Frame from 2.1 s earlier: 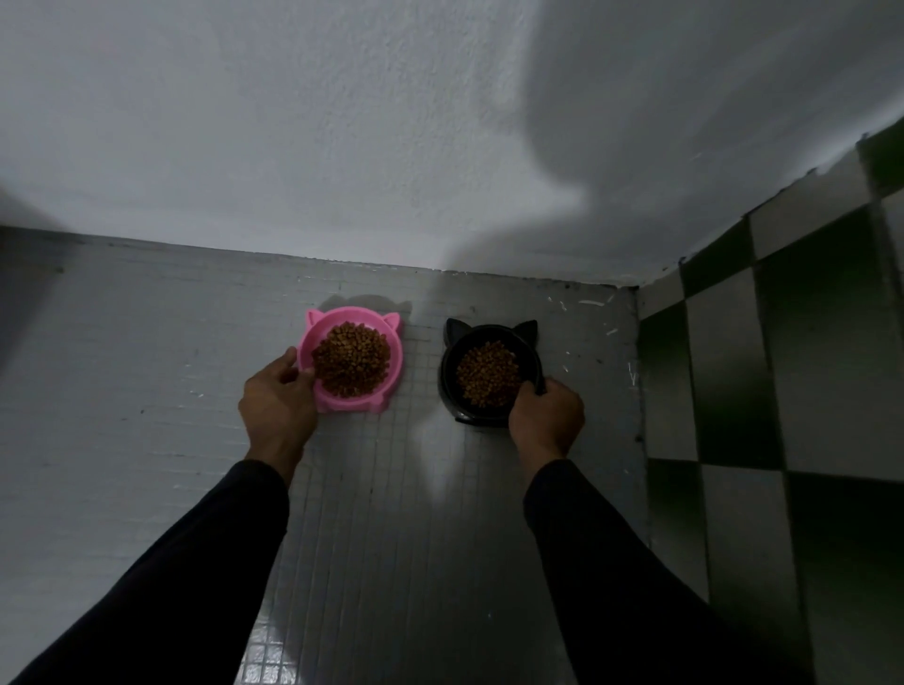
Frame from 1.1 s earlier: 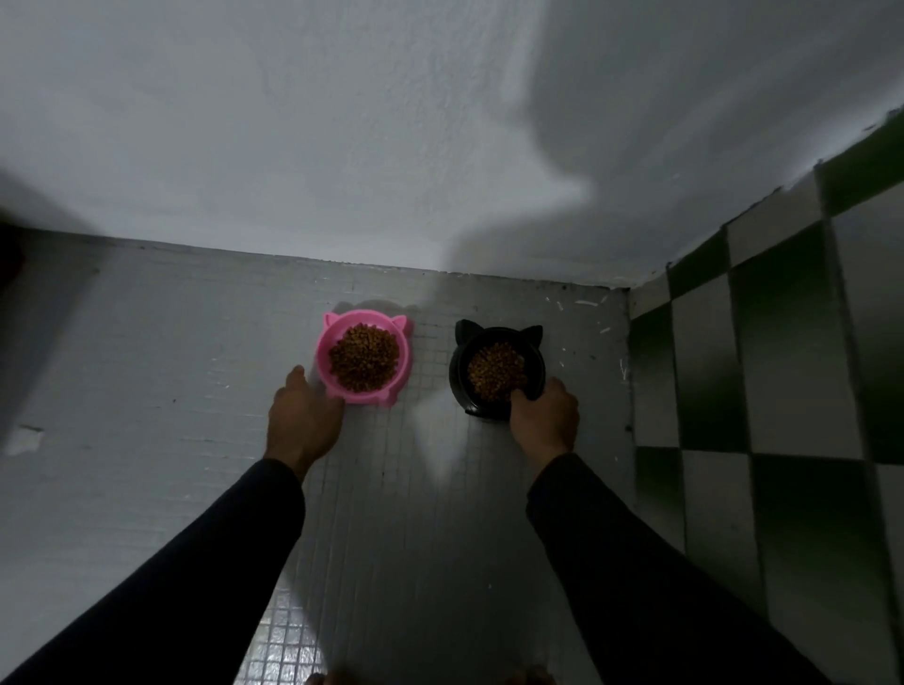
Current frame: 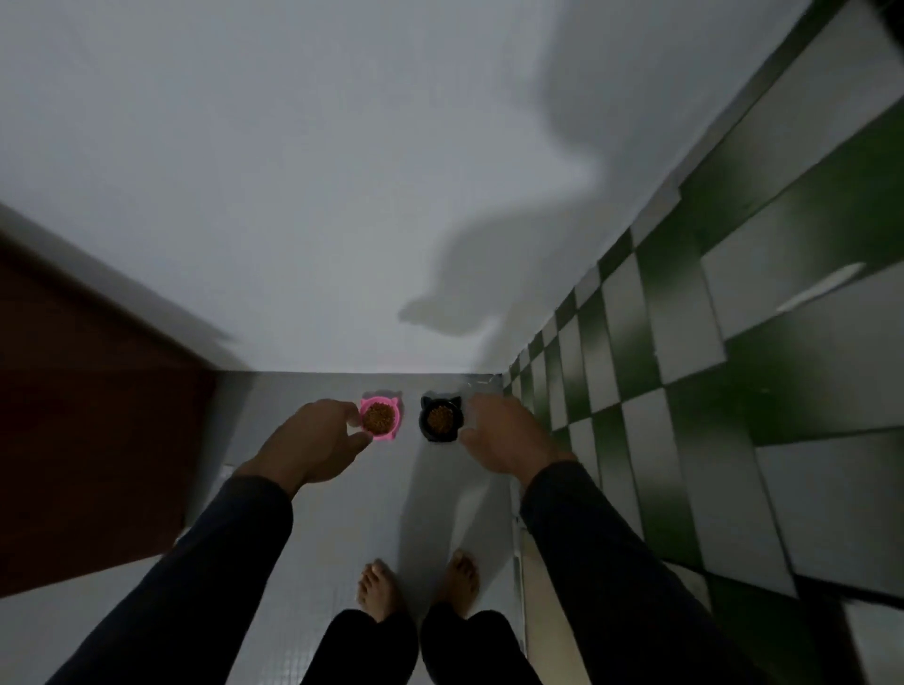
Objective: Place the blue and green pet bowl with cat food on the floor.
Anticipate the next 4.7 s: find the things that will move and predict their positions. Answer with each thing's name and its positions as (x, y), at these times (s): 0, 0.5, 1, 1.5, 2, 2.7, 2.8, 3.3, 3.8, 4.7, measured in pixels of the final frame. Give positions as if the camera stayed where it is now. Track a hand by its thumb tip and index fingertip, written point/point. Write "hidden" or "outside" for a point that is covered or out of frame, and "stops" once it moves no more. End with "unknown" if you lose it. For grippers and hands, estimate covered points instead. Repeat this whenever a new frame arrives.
left hand: (370, 429)/(357, 417) (411, 354)/(392, 315) (532, 374)/(523, 302) outside/(708, 644) unknown
right hand: (466, 425)/(468, 422) (555, 356)/(562, 332) (753, 453)/(766, 407) outside unknown

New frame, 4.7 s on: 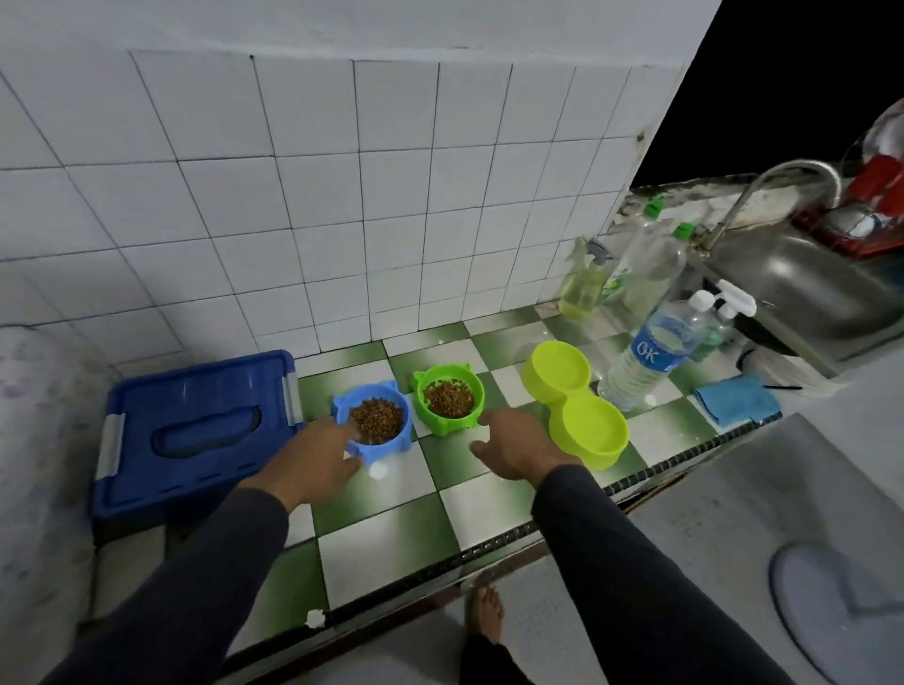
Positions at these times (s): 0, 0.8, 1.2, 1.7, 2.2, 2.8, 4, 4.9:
blue cat-ear pet bowl: (374, 421) (374, 421) (374, 421) (377, 420) (380, 415) (382, 408) (357, 287) (86, 370)
green cat-ear pet bowl: (449, 398) (449, 398) (449, 398) (447, 399) (447, 395) (454, 386) (453, 258) (268, 271)
left hand: (358, 459)/(357, 444) (364, 441)/(355, 436) (358, 439)/(349, 446) (359, 434)/(353, 444) (365, 431)/(353, 432) (369, 420)/(348, 408) (334, 299)/(315, 287) (14, 426)/outside
right hand: (473, 440)/(482, 419) (472, 408)/(480, 400) (464, 409)/(477, 408) (466, 412)/(476, 405) (465, 407)/(475, 393) (473, 394)/(472, 371) (485, 261)/(486, 233) (312, 258)/(304, 222)

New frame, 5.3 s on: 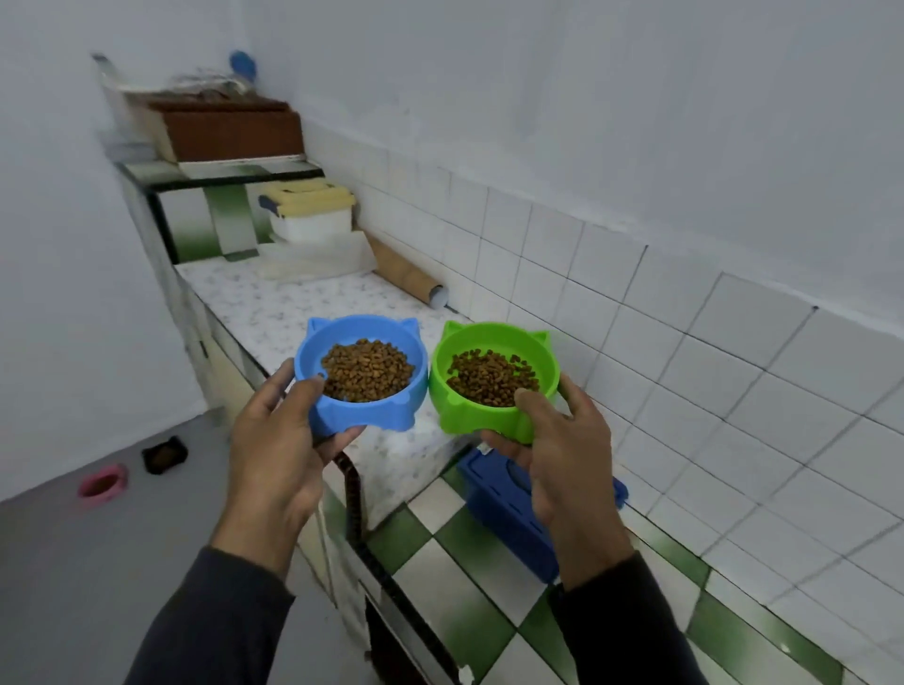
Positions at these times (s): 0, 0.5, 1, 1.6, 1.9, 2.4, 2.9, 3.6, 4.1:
blue cat-ear pet bowl: (363, 371) (123, 368) outside outside outside outside outside (60, 450) (91, 487)
green cat-ear pet bowl: (493, 377) (255, 346) (96, 323) (36, 295) (11, 286) outside (46, 330) (115, 423) (142, 462)
left hand: (319, 377)/(303, 357) (56, 379)/(40, 362) outside outside outside outside outside (46, 461)/(30, 461) (78, 498)/(64, 498)
right hand: (519, 389)/(537, 363) (269, 354)/(298, 327) (111, 327)/(120, 300) (49, 292)/(59, 268) (22, 281)/(37, 261) (5, 288)/(24, 267) (56, 333)/(69, 312) (125, 427)/(132, 408) (153, 465)/(158, 449)

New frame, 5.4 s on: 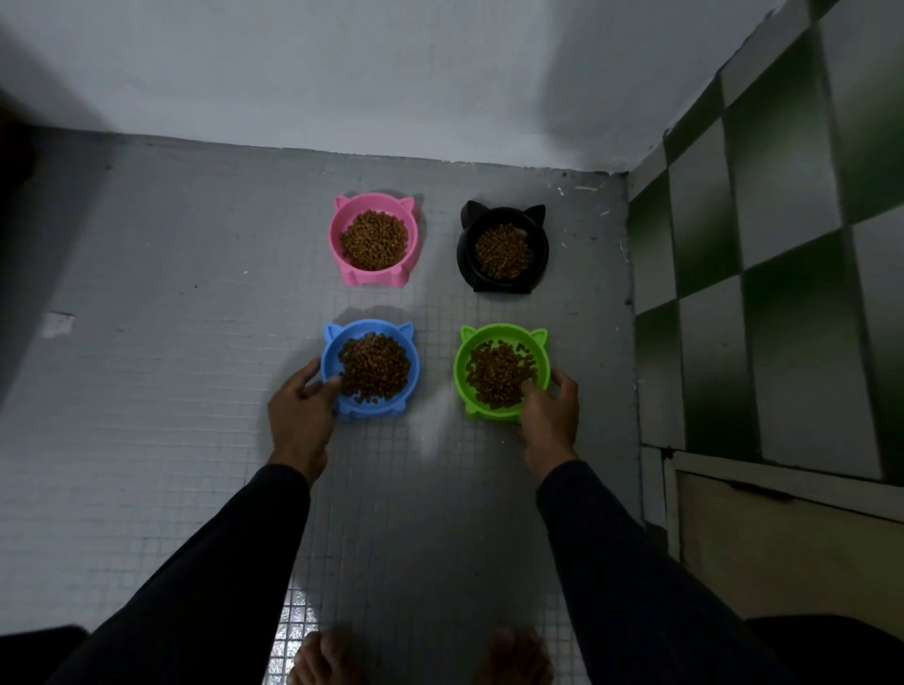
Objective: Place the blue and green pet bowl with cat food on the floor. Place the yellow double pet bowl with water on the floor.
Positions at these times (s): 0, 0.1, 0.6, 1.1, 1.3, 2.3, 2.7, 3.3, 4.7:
left hand: (340, 379)/(323, 359) (342, 380)/(324, 361) (332, 381)/(325, 363) (325, 379)/(328, 365) (331, 378)/(331, 367) (321, 445)/(303, 386) unknown
right hand: (520, 383)/(543, 366) (533, 380)/(546, 370) (545, 384)/(535, 388) (546, 386)/(540, 382) (544, 387)/(537, 385) (583, 454)/(602, 453) unknown

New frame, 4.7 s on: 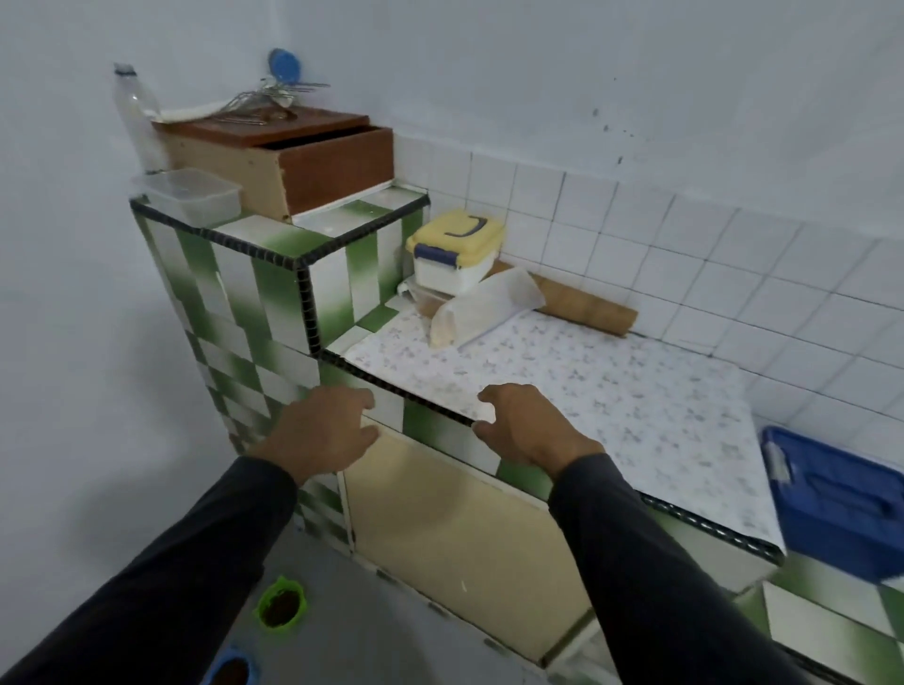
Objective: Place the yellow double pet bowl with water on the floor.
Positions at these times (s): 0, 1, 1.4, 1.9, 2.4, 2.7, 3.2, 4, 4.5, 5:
left hand: (379, 425)/(369, 400) (866, 593)/(834, 550) outside outside outside outside outside outside outside outside
right hand: (475, 421)/(482, 393) outside outside outside outside outside outside outside outside outside

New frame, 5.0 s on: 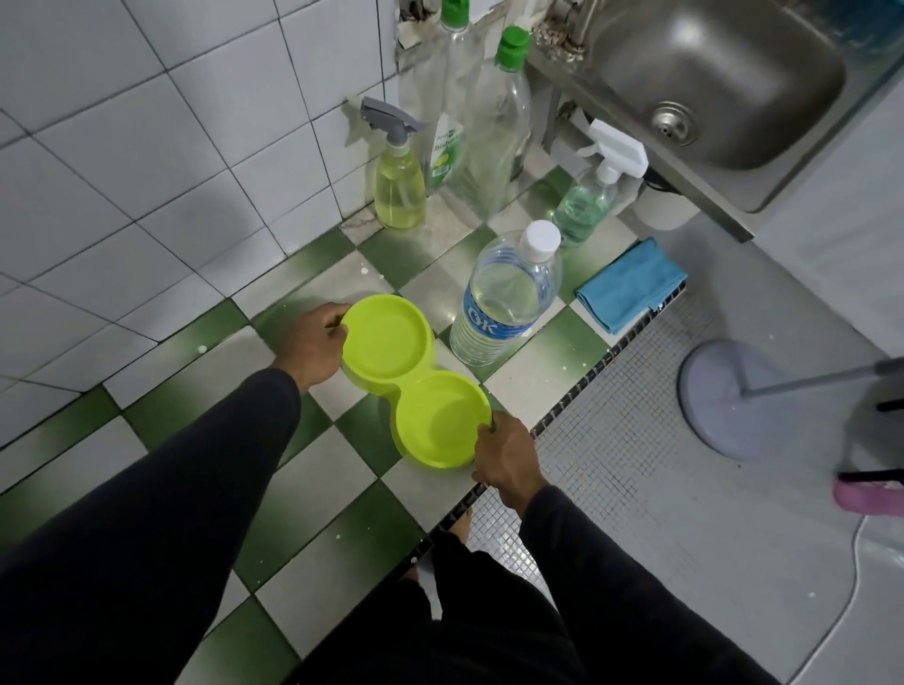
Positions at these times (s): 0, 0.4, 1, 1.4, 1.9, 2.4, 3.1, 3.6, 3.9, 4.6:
yellow double pet bowl: (414, 381) (404, 383) (385, 403) (374, 402) (344, 388) (278, 344) (94, 291) outside outside hidden
left hand: (342, 328)/(353, 314) (327, 318)/(329, 318) (273, 388)/(285, 366) (244, 408)/(256, 386) (195, 397)/(192, 369) (83, 363)/(81, 346) outside outside unknown
right hand: (480, 425)/(474, 429) (480, 420)/(474, 416) (485, 381)/(477, 379) (485, 375)/(480, 353) (469, 345)/(465, 325) (422, 268)/(409, 255) (266, 139)/(240, 130) outside outside unknown

